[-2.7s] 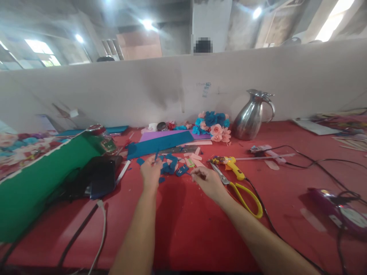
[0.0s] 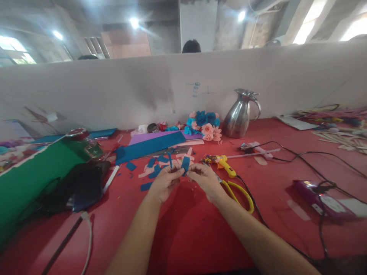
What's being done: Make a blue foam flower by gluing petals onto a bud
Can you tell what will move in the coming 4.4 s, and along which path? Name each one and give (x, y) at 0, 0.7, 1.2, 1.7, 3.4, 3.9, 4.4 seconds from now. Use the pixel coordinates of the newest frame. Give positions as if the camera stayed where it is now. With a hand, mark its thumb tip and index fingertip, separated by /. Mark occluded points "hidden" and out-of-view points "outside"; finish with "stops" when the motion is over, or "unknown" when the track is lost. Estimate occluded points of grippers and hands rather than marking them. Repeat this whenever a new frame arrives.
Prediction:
blue foam petal: (185, 164) (186, 165) (187, 167) (186, 168) (185, 168) (190, 165) (178, 171)
left hand: (187, 170)/(182, 171) (185, 168)/(183, 169) (187, 171)/(183, 170) (183, 167)/(182, 170) (184, 171)/(183, 171) (169, 175)/(168, 173) (184, 165)/(181, 171)
right hand: (188, 173)/(188, 174) (188, 173)/(187, 175) (186, 171)/(187, 170) (184, 172)/(188, 175) (185, 170)/(185, 171) (192, 166)/(192, 169) (193, 174)/(185, 169)

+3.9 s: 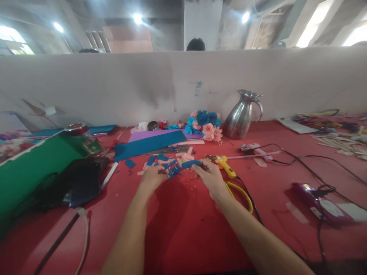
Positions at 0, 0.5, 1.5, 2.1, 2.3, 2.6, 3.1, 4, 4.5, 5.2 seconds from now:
blue foam flower bud on a stem: (171, 164) (171, 157) (183, 168) (181, 166) (181, 167) (181, 167) (181, 168) (181, 167) (180, 168) (163, 155)
blue foam petal: (190, 164) (179, 170) (180, 183) stops
yellow hot glue gun: (223, 163) (223, 163) (229, 153) (211, 166) (205, 170) (203, 172) (203, 170) (206, 169) (227, 155) (234, 160)
scissors with yellow and red handles: (229, 187) (229, 187) (229, 187) (229, 187) (229, 187) (229, 187) (229, 187) (229, 187) (229, 187) (220, 186)
left hand: (169, 174)/(168, 171) (185, 164)/(181, 170) (181, 180)/(182, 179) (177, 183)/(176, 177) (178, 183)/(176, 177) (178, 182)/(176, 177) (179, 182)/(177, 177) (179, 182)/(177, 178) (179, 181)/(177, 178) (173, 164)/(169, 162)
right hand: (192, 165)/(192, 168) (193, 173)/(185, 168) (221, 162)/(223, 159) unknown

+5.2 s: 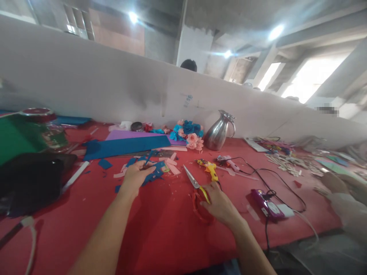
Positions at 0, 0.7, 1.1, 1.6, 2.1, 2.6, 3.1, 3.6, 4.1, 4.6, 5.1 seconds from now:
blue foam flower bud on a stem: (149, 158) (168, 177) (169, 173) (169, 157) (175, 161) (179, 164) stops
blue foam petal: (153, 176) (172, 177) (176, 173) (188, 158) (185, 160) (182, 162) stops
scissors with yellow and red handles: (200, 190) (189, 181) (191, 174) stops
left hand: (158, 167)/(154, 165) (166, 181)/(168, 173) (173, 180)/(173, 174) (173, 167)/(173, 169) (176, 170)/(172, 173) (180, 172)/(176, 171) stops
right hand: (204, 202)/(201, 189) (176, 178)/(170, 173) (180, 178)/(177, 179) (190, 160)/(188, 161) (187, 162)/(186, 163) (184, 164)/(182, 164) (182, 165)/(180, 164) (182, 165)/(180, 165) (182, 165)/(180, 168) stops

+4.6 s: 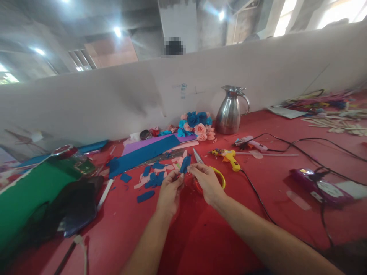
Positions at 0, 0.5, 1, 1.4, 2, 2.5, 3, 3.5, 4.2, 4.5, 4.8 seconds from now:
blue foam flower bud on a stem: (185, 164) (186, 164) (186, 165) (188, 166) (186, 165) (176, 162) (137, 161) (146, 160) (155, 176) (153, 173) (158, 172)
blue foam petal: (186, 163) (187, 163) (188, 165) (189, 165) (188, 164) (178, 161) (137, 161) (146, 159) (154, 174) (152, 172) (158, 170)
blue foam petal: hidden hidden hidden hidden hidden hidden (164, 186) (163, 188) (171, 174) (172, 176) (172, 179)
left hand: (188, 175)/(182, 174) (189, 176)/(184, 173) (189, 177)/(184, 175) (189, 178)/(184, 176) (188, 175)/(183, 176) (180, 173)/(175, 174) (144, 167)/(143, 172) (152, 168)/(151, 172) (179, 175)/(176, 175) stops
right hand: (187, 168)/(187, 170) (188, 166)/(188, 170) (190, 166)/(190, 170) (192, 166)/(191, 169) (193, 163)/(191, 166) (193, 164)/(191, 165) (183, 182)/(178, 183) (170, 189)/(167, 193) (177, 175)/(178, 173) (173, 181)/(174, 181) (205, 162)/(207, 162)

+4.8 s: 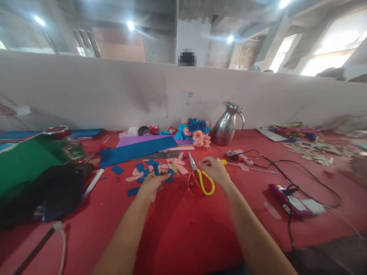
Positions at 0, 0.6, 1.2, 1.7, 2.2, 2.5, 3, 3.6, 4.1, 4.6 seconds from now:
blue foam flower bud on a stem: (156, 168) (167, 173) (172, 173) (173, 174) (175, 175) (175, 176) (175, 175) (161, 169) (170, 166) (176, 158)
blue foam petal: (156, 167) (168, 172) (172, 172) (174, 173) (176, 174) (176, 174) (176, 175) (161, 168) (170, 165) (176, 156)
blue foam petal: (170, 176) (166, 192) (166, 192) (166, 192) (166, 192) (166, 192) (166, 192) (166, 192) (177, 174) (191, 162)
yellow hot glue gun: (221, 163) (222, 164) (201, 192) (200, 190) (199, 189) (201, 190) (205, 187) (218, 172) stops
left hand: (175, 174)/(170, 175) (175, 183)/(171, 182) (174, 187)/(168, 187) (173, 188)/(168, 189) (173, 191)/(171, 189) (173, 191)/(171, 190) (172, 190)/(170, 189) (169, 179)/(167, 178) (175, 178)/(172, 172) (175, 167)/(172, 170)
right hand: (200, 166)/(201, 166) (216, 174)/(217, 176) (198, 206)/(202, 205) (196, 203)/(197, 201) (195, 203)/(195, 198) (197, 203)/(197, 197) (202, 199)/(205, 199) (208, 172)/(210, 171) (182, 172)/(178, 173) (192, 161)/(188, 161)

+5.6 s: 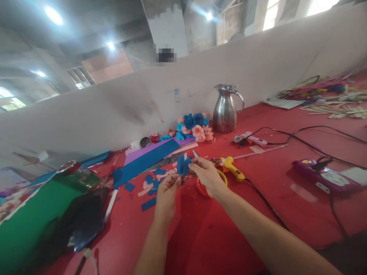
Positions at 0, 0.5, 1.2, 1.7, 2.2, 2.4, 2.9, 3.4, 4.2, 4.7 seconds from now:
blue foam flower bud on a stem: (181, 165) (181, 165) (183, 166) (184, 166) (184, 167) (185, 167) (186, 168) (176, 165) (132, 170) (130, 172)
blue foam petal: (181, 163) (180, 164) (182, 164) (183, 164) (183, 165) (183, 165) (184, 167) (173, 164) (130, 170) (128, 172)
blue foam petal: (186, 166) (185, 166) (187, 167) (186, 167) (185, 168) (185, 168) (186, 169) (170, 168) (122, 176) (115, 180)
left hand: (183, 177)/(182, 178) (184, 177)/(183, 179) (184, 178)/(184, 179) (184, 178)/(184, 176) (183, 178)/(184, 177) (184, 179)/(184, 177) (185, 179)/(185, 179) (177, 177)/(175, 177) (139, 179)/(135, 180) (136, 180)/(134, 181)
right hand: (188, 164)/(189, 166) (188, 164)/(187, 167) (185, 167)/(184, 169) (185, 168)/(184, 170) (186, 166)/(186, 170) (186, 164)/(186, 168) (192, 159)/(190, 162) (185, 168)/(186, 172) (176, 194)/(173, 192) (165, 201)/(162, 203)

